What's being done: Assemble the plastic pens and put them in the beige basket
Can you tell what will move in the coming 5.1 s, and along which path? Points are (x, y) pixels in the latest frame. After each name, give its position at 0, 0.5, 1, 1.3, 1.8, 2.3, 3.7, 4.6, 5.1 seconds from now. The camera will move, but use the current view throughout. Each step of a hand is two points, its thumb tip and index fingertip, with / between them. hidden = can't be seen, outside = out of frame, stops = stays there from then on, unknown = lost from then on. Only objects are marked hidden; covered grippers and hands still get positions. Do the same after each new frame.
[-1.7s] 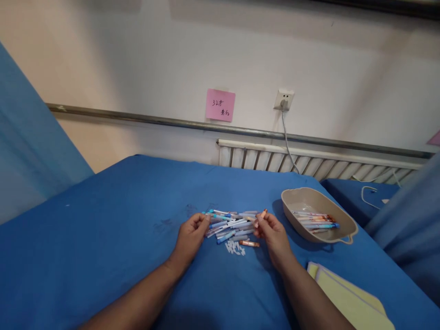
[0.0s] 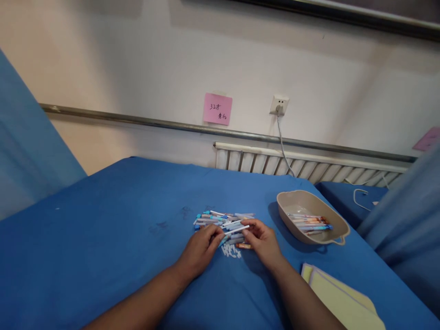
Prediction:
white pen refill: (236, 229) (247, 228) (254, 226) (255, 226) (255, 226) (254, 227) (258, 222) stops
left hand: (224, 234)/(223, 241) (214, 223)/(216, 225) (226, 243)/(226, 241) (216, 230)/(219, 231) (205, 228)/(201, 233) (212, 239)/(207, 242) (245, 267)/(254, 262) (222, 246)/(228, 242) (236, 252)/(246, 250)
right hand: (243, 230)/(243, 225) (254, 222)/(250, 228) (260, 217)/(257, 227) (260, 218)/(257, 226) (260, 218)/(257, 228) (258, 218)/(257, 228) (262, 216)/(259, 225) stops

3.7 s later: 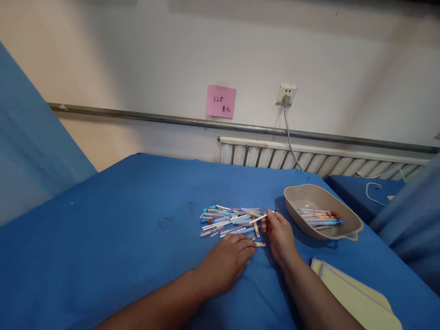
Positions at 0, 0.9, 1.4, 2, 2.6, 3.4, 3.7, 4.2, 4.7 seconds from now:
white pen refill: (264, 216) (261, 218) (261, 216) (260, 217) (252, 226) (243, 240) (283, 221) (265, 216) (248, 221)
translucent grey pen barrel: hidden hidden hidden hidden (208, 232) (214, 227) (211, 226) (191, 214) hidden
left hand: (251, 260)/(261, 255) (227, 239)/(234, 235) (242, 246)/(252, 243) (239, 244)/(242, 241) (222, 235)/(219, 233) (222, 232)/(220, 222) (217, 225)/(217, 222) (197, 209)/(197, 215) (228, 242)/(235, 238)
right hand: (268, 210)/(265, 219) (267, 210)/(265, 218) (267, 209)/(263, 218) (267, 208)/(262, 217) (257, 214)/(251, 224) (243, 233)/(242, 243) (284, 210)/(277, 218) (264, 214)/(261, 221) (248, 226)/(249, 228)

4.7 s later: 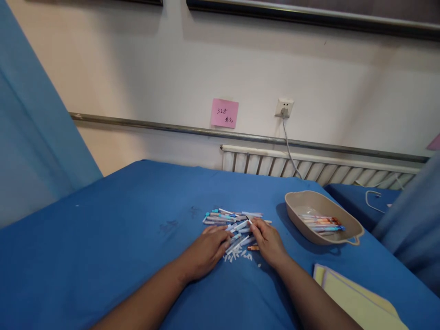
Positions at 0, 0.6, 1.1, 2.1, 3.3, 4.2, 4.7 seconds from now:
white pen refill: (251, 223) (269, 217) (282, 211) (237, 234) (235, 247) (229, 224) (220, 219)
translucent grey pen barrel: hidden hidden hidden (217, 225) (248, 254) (221, 240) (215, 238)
left hand: (231, 242)/(239, 239) (224, 234)/(223, 243) (223, 230)/(223, 227) (219, 225)/(215, 221) (242, 252)/(233, 250) (229, 232)/(232, 235) (221, 227)/(225, 227)
right hand: (251, 228)/(251, 230) (268, 214)/(263, 221) (281, 210)/(275, 211) (243, 238)/(240, 243) (260, 227)/(246, 230) (275, 213)/(269, 217) (257, 229)/(257, 234)

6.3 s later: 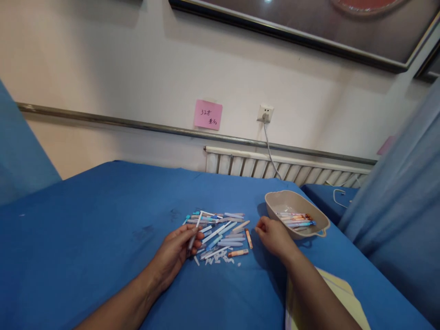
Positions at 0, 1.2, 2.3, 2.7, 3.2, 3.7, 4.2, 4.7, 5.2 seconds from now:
orange patterned pen cap: (249, 239) (244, 230) hidden hidden (245, 238) hidden hidden hidden hidden
white pen refill: (199, 220) (212, 230) hidden hidden (202, 236) (209, 237) (219, 247) hidden hidden
translucent grey pen barrel: (192, 239) (200, 250) hidden hidden (196, 253) (200, 256) (209, 257) (206, 260) (207, 262)
pale pink patterned pen tube: hidden hidden hidden hidden (209, 262) (238, 228) (236, 230) (234, 233) (234, 234)
left hand: (201, 230)/(200, 231) (209, 239)/(211, 241) (196, 254)/(193, 256) (196, 248)/(188, 256) (214, 243)/(212, 254) (207, 241)/(217, 249) (216, 251)/(219, 259) (214, 246)/(219, 255) (214, 251)/(219, 255)
right hand: (257, 228)/(257, 231) (243, 226)/(243, 221) (242, 233)/(238, 230) (236, 238)/(230, 238) (220, 263)/(204, 244) (231, 230)/(228, 238) (231, 230)/(229, 239) (222, 242)/(222, 246) (222, 244)/(221, 247)

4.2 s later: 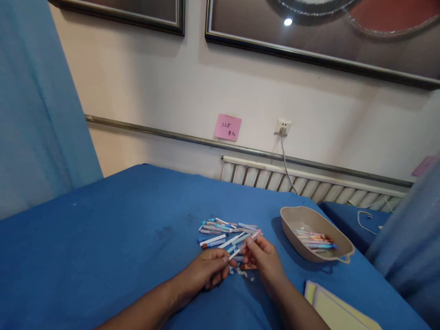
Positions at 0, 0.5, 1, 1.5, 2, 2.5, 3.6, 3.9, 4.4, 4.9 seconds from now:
translucent grey pen barrel: (225, 261) (223, 264) (224, 266) (228, 262) (230, 261) (229, 254) (232, 246) stops
left hand: (232, 256)/(234, 266) (232, 251)/(234, 261) (232, 256)/(235, 261) (232, 257)/(234, 261) (233, 257)/(235, 261) (230, 246)/(231, 258) (233, 256)/(229, 249) (232, 255)/(228, 253) (229, 245)/(232, 246) (230, 246)/(232, 256)
right hand: (248, 237)/(245, 247) (239, 248)/(238, 253) (240, 250)/(237, 253) (241, 252)/(238, 253) (238, 251)/(238, 255) (245, 245)/(242, 245) (248, 237)/(244, 238) (248, 239)/(243, 239) stops

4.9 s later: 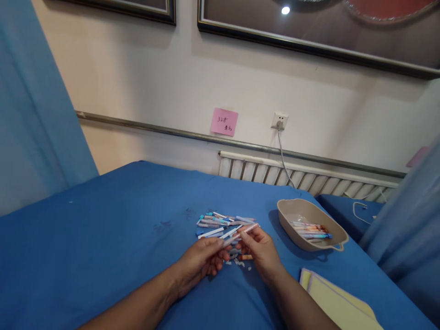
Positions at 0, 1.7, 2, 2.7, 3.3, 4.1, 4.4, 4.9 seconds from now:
left hand: (226, 239)/(229, 248) (227, 245)/(226, 243) (224, 243)/(223, 240) (214, 227)/(213, 228) (219, 235)/(218, 235) (224, 255)/(224, 255) (224, 249)/(223, 252) (219, 241)/(219, 246)

